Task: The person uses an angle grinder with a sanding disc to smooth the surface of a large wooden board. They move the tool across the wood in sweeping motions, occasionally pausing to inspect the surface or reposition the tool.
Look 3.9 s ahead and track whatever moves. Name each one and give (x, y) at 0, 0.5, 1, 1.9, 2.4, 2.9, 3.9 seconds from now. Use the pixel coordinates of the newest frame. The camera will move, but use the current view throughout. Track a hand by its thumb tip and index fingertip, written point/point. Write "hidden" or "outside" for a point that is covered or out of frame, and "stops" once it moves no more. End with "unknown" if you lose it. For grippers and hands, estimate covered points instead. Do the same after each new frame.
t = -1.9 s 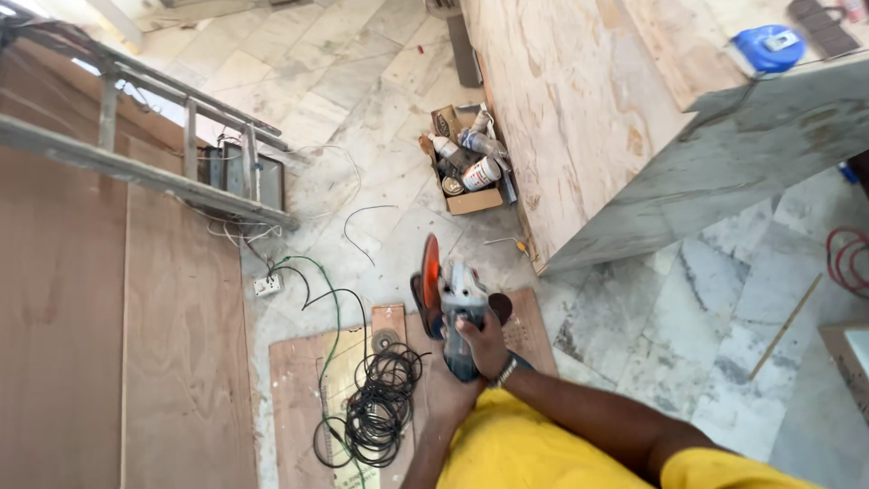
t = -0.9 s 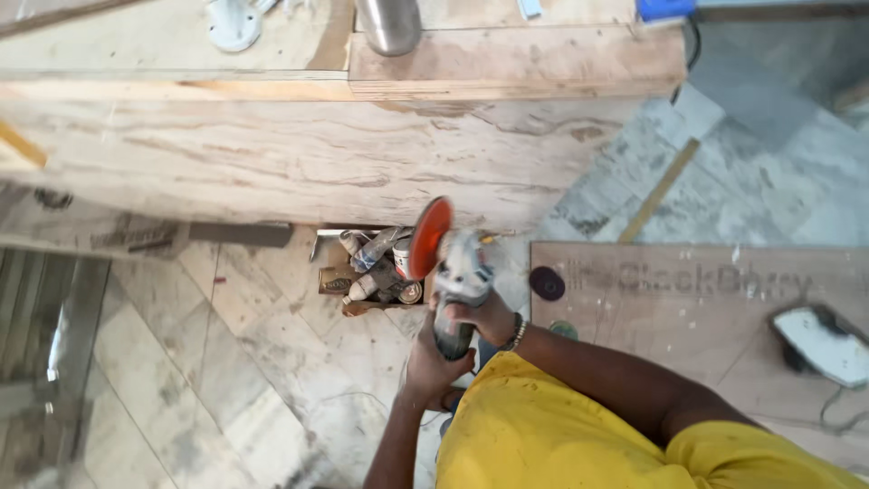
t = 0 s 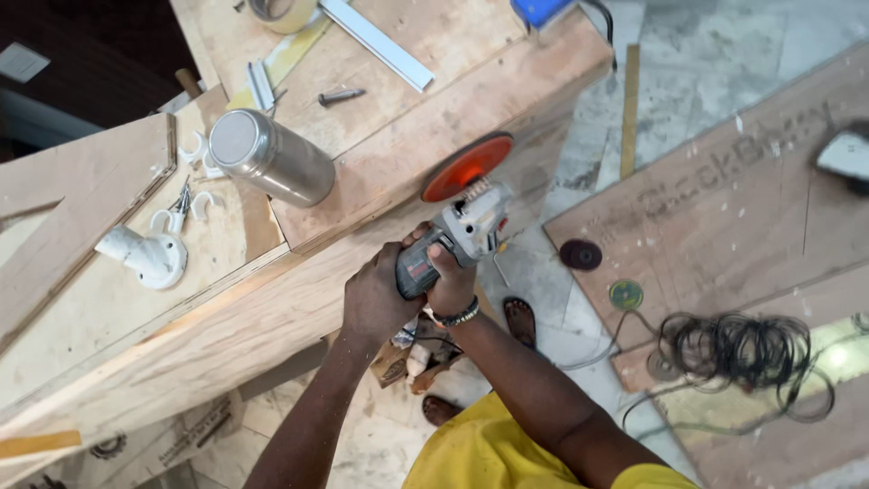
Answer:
angle grinder with orange sanding disc: (462, 224) (463, 251) (427, 257) (445, 258) (487, 237) (387, 278) (464, 256)
left hand: (425, 294)/(402, 250) (412, 313)/(398, 266) (441, 307)/(419, 261) (464, 303)/(441, 263) (465, 298)/(443, 263) (392, 337)/(365, 307) (492, 312)/(479, 281)
right hand: (433, 251)/(432, 228) (429, 271)/(435, 244) (393, 289)/(410, 263) (405, 291)/(425, 261) (443, 268)/(463, 239) (348, 326)/(371, 282) (432, 298)/(450, 271)

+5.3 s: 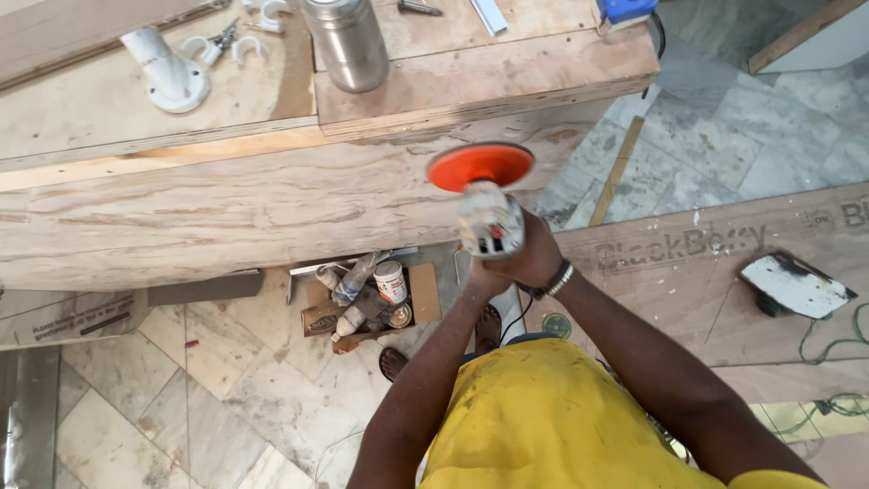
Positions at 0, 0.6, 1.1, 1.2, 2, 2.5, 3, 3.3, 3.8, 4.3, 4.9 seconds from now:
angle grinder with orange sanding disc: (487, 213) (510, 182) (544, 177) (551, 174) (501, 181) (558, 166) (437, 186) (348, 197) (418, 198) (460, 188) (530, 174)
left hand: (524, 262)/(522, 233) (536, 246)/(531, 223) (547, 250)/(532, 209) (553, 250)/(537, 208) (531, 246)/(525, 220) (557, 237)/(544, 196) (471, 247)/(468, 223) (419, 245)/(404, 216) (457, 259)/(449, 232) (482, 258)/(475, 227) (529, 255)/(519, 223)
right hand: (482, 257)/(491, 213) (491, 231)/(500, 209) (506, 225)/(516, 198) (511, 223)/(522, 196) (486, 230)/(493, 205) (522, 216)/(533, 188) (418, 239)/(427, 208) (348, 245)/(353, 209) (392, 250)/(400, 229) (433, 240)/(443, 220) (488, 224)/(498, 201)

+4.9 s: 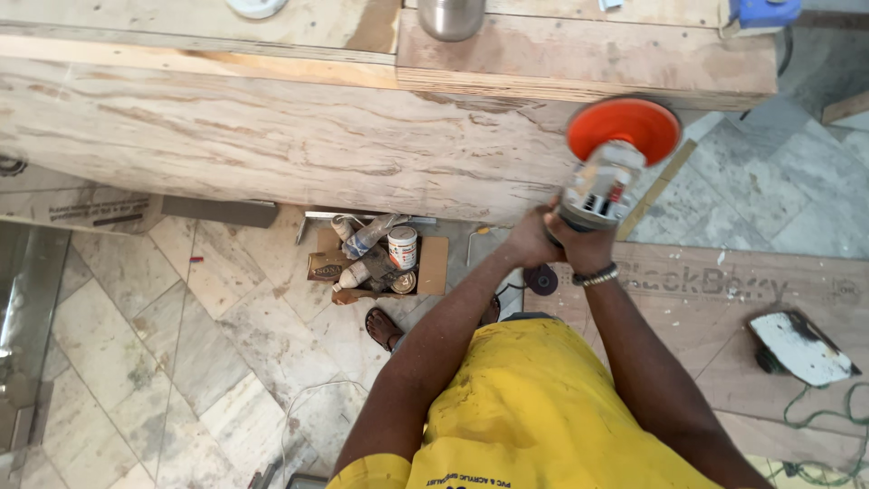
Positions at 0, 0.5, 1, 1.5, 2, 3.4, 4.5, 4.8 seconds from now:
angle grinder with orange sanding disc: (606, 177) (487, 199) (348, 121) (442, 171) (373, 150) (557, 191) (611, 239) (599, 251)
left hand: (574, 259)/(572, 223) (484, 271)/(489, 241) (380, 214)/(382, 189) (408, 252)/(416, 210) (400, 234)/(405, 204) (519, 271)/(513, 237) (426, 187)/(447, 146) (342, 115)/(403, 90)
right hand: (547, 214)/(564, 195) (436, 241)/(450, 220) (313, 179)/(329, 159) (385, 210)/(408, 185) (338, 203)/(362, 173) (484, 231)/(504, 206) (543, 260)/(570, 234) (533, 270)/(560, 246)

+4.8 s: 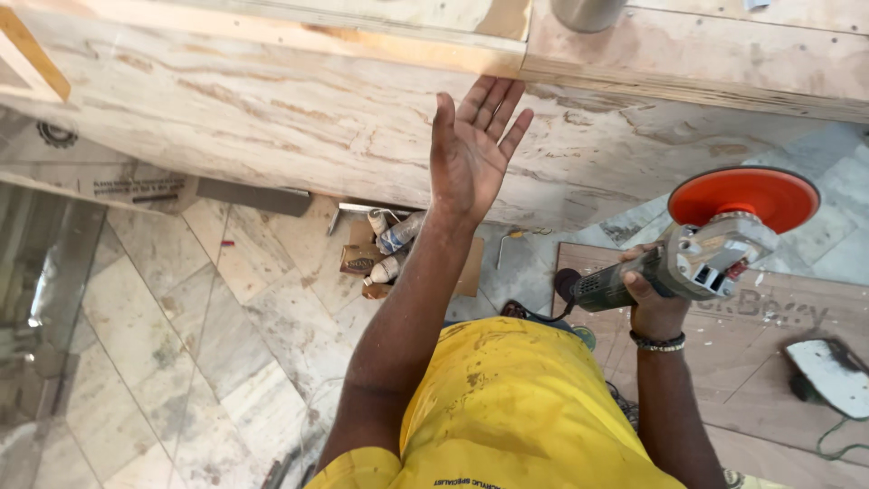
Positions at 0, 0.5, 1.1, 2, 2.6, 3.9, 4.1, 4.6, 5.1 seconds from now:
angle grinder with orange sanding disc: (706, 253) (720, 250) (737, 250) (574, 189) (337, 95) (509, 133) (537, 139) (606, 151) (772, 175)
left hand: (436, 97)/(492, 72) (481, 68)/(519, 57) (578, 44)/(616, 52) (548, 265)/(541, 221) (400, 178)/(397, 145) (516, 215)/(520, 185) (536, 223)/(540, 193) (584, 231)/(588, 194) (676, 250)/(680, 202)
right hand: (624, 273)/(653, 246) (635, 264)/(670, 238) (650, 262)/(689, 238) (520, 227)/(541, 195) (317, 137)/(335, 96) (465, 167)/(487, 144) (492, 176)/(510, 158) (553, 186)/(575, 166) (677, 195)/(702, 179)

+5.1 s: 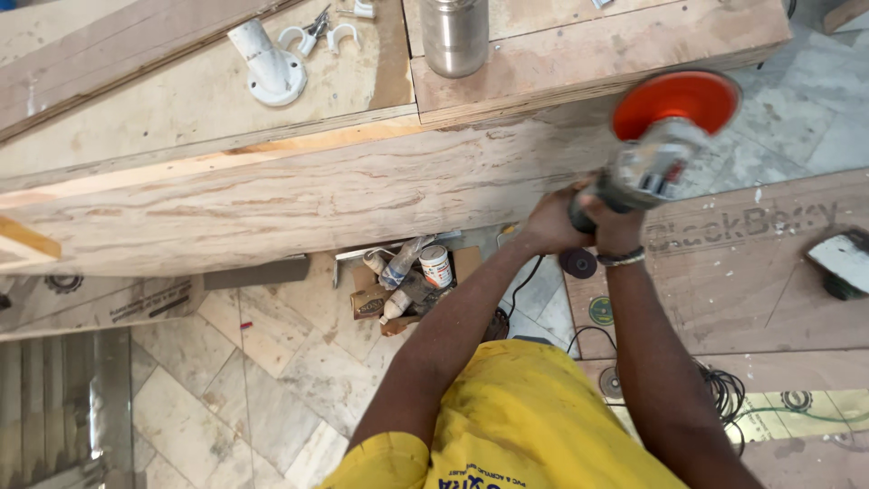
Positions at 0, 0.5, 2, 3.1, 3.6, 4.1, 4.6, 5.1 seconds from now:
angle grinder with orange sanding disc: (652, 160) (538, 256) (236, 158) (332, 145) (436, 151) (283, 170) (329, 162) (378, 157)
left hand: (597, 245)/(590, 199) (494, 323)/(492, 262) (271, 228)/(267, 199) (357, 227)/(355, 194) (421, 240)/(411, 173) (346, 235)/(333, 200) (368, 234)/(366, 209) (388, 235)/(383, 203)
right hand: (579, 199)/(597, 178) (483, 287)/(496, 261) (194, 213)/(215, 190) (286, 199)/(296, 177) (375, 198)/(395, 172) (263, 228)/(277, 193) (298, 213)/(312, 187) (333, 203)/(350, 180)

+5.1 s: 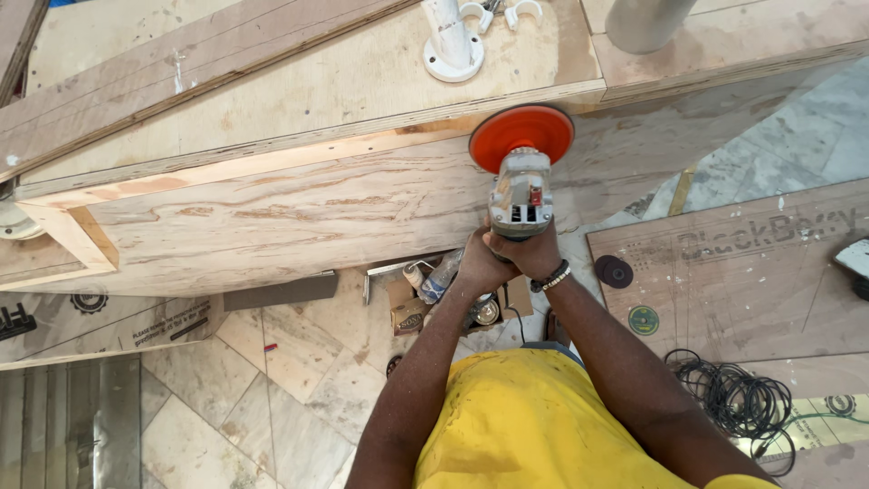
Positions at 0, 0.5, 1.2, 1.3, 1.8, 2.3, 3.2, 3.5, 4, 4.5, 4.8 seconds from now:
angle grinder with orange sanding disc: (521, 187) (560, 181) (506, 202) (486, 205) (535, 219) (681, 207) (586, 178) (620, 181) (559, 190) (610, 185) (649, 233)
left hand: (529, 265)/(517, 232) (554, 261)/(542, 215) (531, 270)/(525, 242) (523, 266)/(516, 237) (551, 281)/(553, 258) (639, 290)/(620, 237) (592, 264)/(578, 229) (614, 266)/(592, 219) (581, 269)/(571, 245) (604, 279)/(575, 234) (597, 319)/(581, 267)
right hand: (484, 236)/(495, 212) (514, 229)/(528, 202) (486, 254)/(497, 226) (477, 255)/(490, 223) (520, 267)/(535, 235) (611, 249)/(622, 227) (552, 233)/(564, 206) (575, 238)/(581, 213) (539, 247)/(546, 222) (570, 242)/(577, 216) (605, 275)/(605, 242)

